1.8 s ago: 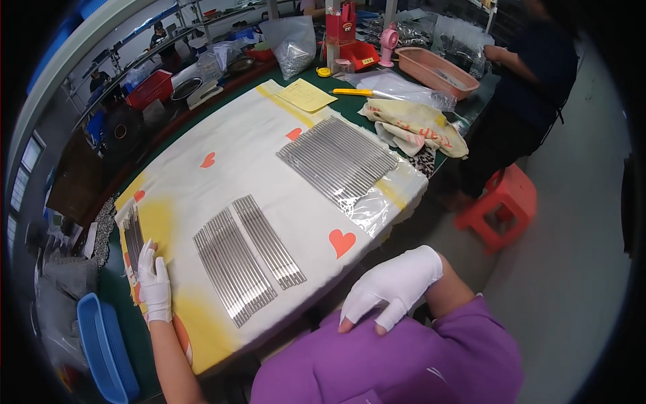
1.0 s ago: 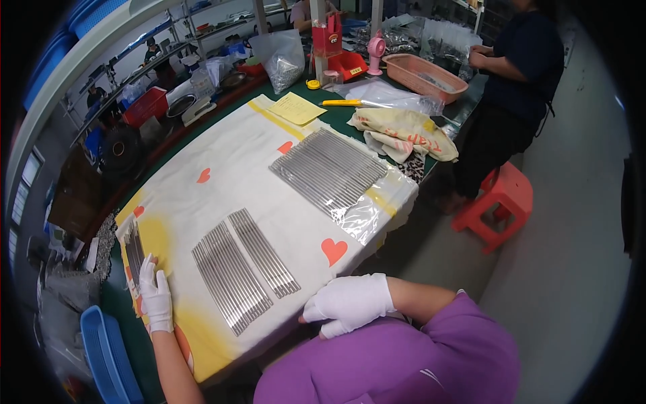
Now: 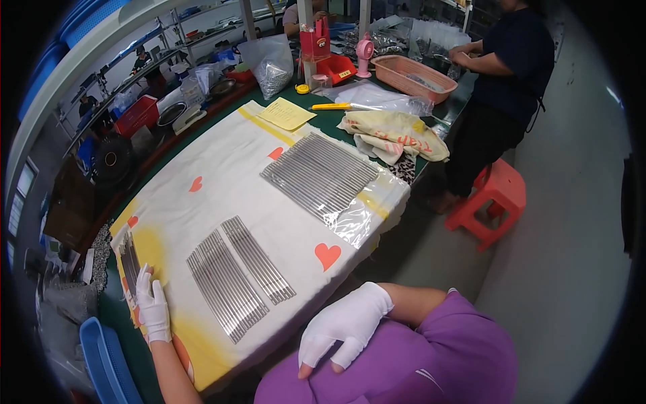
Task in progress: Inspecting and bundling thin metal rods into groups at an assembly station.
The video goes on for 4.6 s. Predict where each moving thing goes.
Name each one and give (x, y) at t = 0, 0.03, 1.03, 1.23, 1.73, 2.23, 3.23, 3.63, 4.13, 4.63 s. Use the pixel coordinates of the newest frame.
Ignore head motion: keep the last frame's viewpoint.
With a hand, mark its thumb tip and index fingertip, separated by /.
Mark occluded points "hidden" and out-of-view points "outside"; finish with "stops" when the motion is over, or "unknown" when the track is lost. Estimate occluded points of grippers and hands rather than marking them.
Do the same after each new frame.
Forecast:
bunch of thin metal rods: (238, 278) (238, 278) (238, 278) (238, 278) (238, 278) (238, 278) (214, 297) (219, 292) (226, 292) (215, 299)
left hand: (155, 284)/(146, 266) (155, 284)/(146, 266) (155, 284)/(149, 269) (155, 284)/(149, 269) (155, 283)/(149, 267) (158, 280)/(151, 269) (144, 286)/(142, 272) (147, 287)/(147, 274) (147, 278)/(144, 267) (141, 278)/(143, 268)

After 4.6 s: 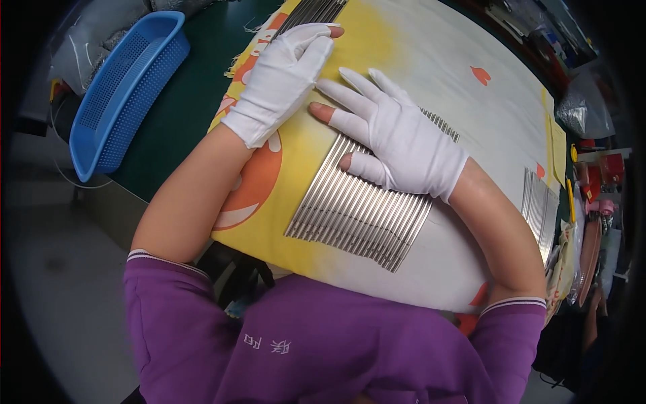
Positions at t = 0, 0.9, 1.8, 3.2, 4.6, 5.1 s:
bunch of thin metal rods: (373, 177) (413, 199) (426, 197) (426, 200) (390, 185) (385, 184)
left hand: (323, 41)/(335, 35) (330, 99)/(369, 64) (361, 269)/(421, 214) (405, 155)/(417, 105) (303, 104)/(327, 75) (298, 64)/(319, 54)
right hand: (343, 159)/(322, 105) (424, 220)/(410, 165) (419, 219)/(414, 164) unknown

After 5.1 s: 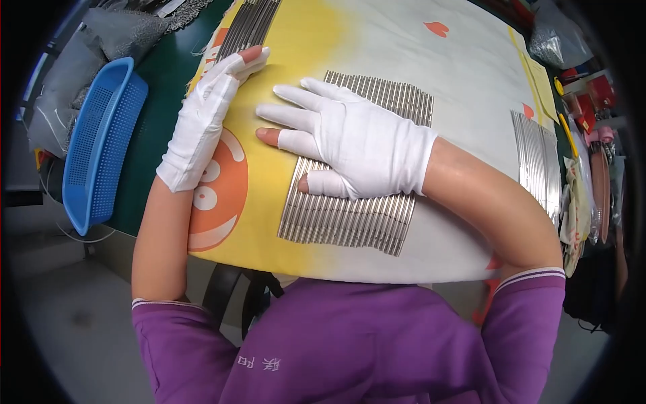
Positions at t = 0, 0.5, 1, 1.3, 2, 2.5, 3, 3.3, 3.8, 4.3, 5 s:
bunch of thin metal rods: (360, 164) (397, 175) (416, 181) (406, 179) (368, 165) (364, 166) (376, 168) (381, 171) (391, 176) (405, 179) (400, 175)
left hand: (236, 70)/(260, 54) (240, 79)/(252, 66) (241, 81)/(250, 66) (246, 81)/(255, 66) (256, 89)/(273, 76) (255, 89)/(273, 77) (259, 88)/(277, 77) (256, 88)/(271, 76) (249, 85)/(260, 73) (240, 87)/(251, 71) (312, 233)/(293, 218)
right hand: (302, 178)/(273, 131) (407, 210)/(367, 161) (446, 206)/(415, 168) (423, 207)/(393, 161) (333, 191)/(295, 142) (324, 188)/(274, 138) (355, 195)/(312, 148) (367, 199)/(326, 153) (392, 206)/(356, 160) (415, 221)/(384, 169) (434, 291)/(407, 226)

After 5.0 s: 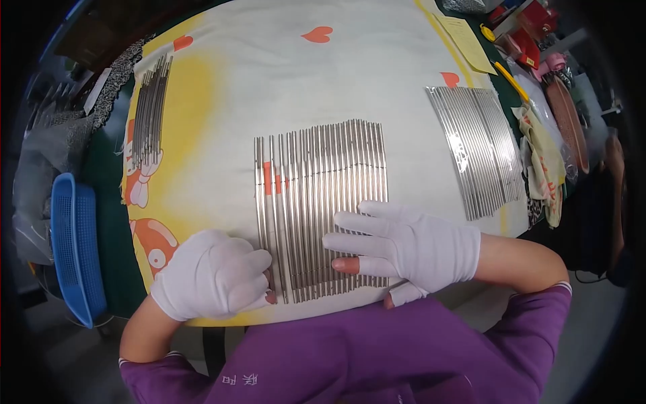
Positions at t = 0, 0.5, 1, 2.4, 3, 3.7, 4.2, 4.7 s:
bunch of thin metal rods: (323, 210) (301, 212) (276, 212) (310, 216) (316, 215) (313, 218) (305, 216) (297, 215)
left hand: (259, 289)/(236, 284) (211, 260)/(197, 254) (109, 201)/(149, 224) (114, 193)/(142, 220) (115, 193)/(141, 218) (110, 195)/(149, 222) (115, 195)/(158, 218) (119, 195)/(161, 221)
right hand: (392, 305)/(337, 262) (322, 310)/(259, 276) (254, 309)/(221, 275) (353, 319)/(307, 285) (372, 316)/(328, 279) (344, 320)/(288, 286) (320, 322)/(259, 288) (297, 324)/(246, 288)

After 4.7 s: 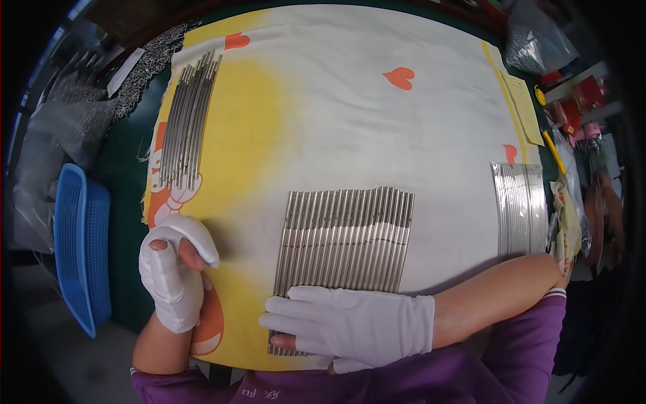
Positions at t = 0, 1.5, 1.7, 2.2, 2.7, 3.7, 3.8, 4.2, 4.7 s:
bunch of thin metal rods: (342, 271) (363, 264) (353, 262) (356, 278) (362, 299) (363, 331) (365, 329) (358, 322) (397, 370)
left hand: (148, 236)/(195, 262) (348, 220)/(369, 173) (353, 216)/(373, 179) (363, 229)/(370, 197) (354, 246)/(359, 199) (294, 364)/(301, 352) (309, 356)/(325, 340) (355, 361)/(370, 348) outside
right hand: (326, 374)/(281, 337) (391, 224)/(396, 182) (377, 217)/(379, 187) (380, 229)/(380, 200) (372, 254)/(374, 220) (385, 307)/(389, 258) (400, 341)/(402, 290) (369, 350)/(320, 340) (372, 374)/(389, 373)

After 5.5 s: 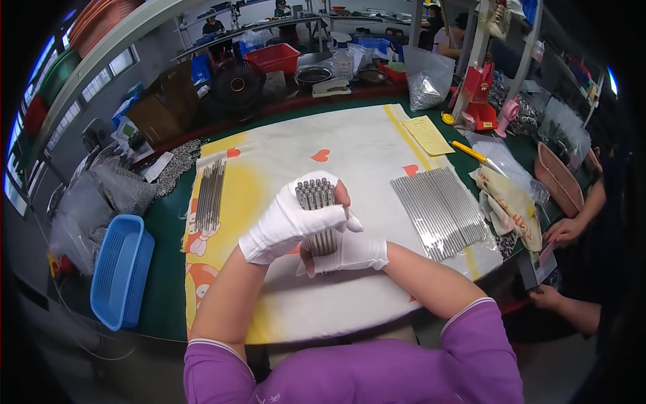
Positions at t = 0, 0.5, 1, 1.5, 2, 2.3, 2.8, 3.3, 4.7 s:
bunch of thin metal rods: (319, 215) (311, 214) (310, 214) (313, 217) (297, 217) (298, 207) (293, 206) (297, 213) (316, 207)
left hand: (345, 213)/(343, 202) (326, 185)/(329, 174) (325, 188)/(324, 180) (341, 215)/(332, 212) (324, 217)/(320, 201) (330, 220)/(326, 213) (323, 218)/(320, 209) (324, 208)/(318, 196) (322, 210)/(329, 192)
right hand: (307, 270)/(306, 260) (304, 259)/(295, 237) (305, 249)/(297, 234) (304, 274)/(302, 262) (301, 257)/(301, 249) (303, 258)/(303, 248) (303, 258)/(298, 250) (303, 255)/(302, 240) (325, 229)/(342, 210)

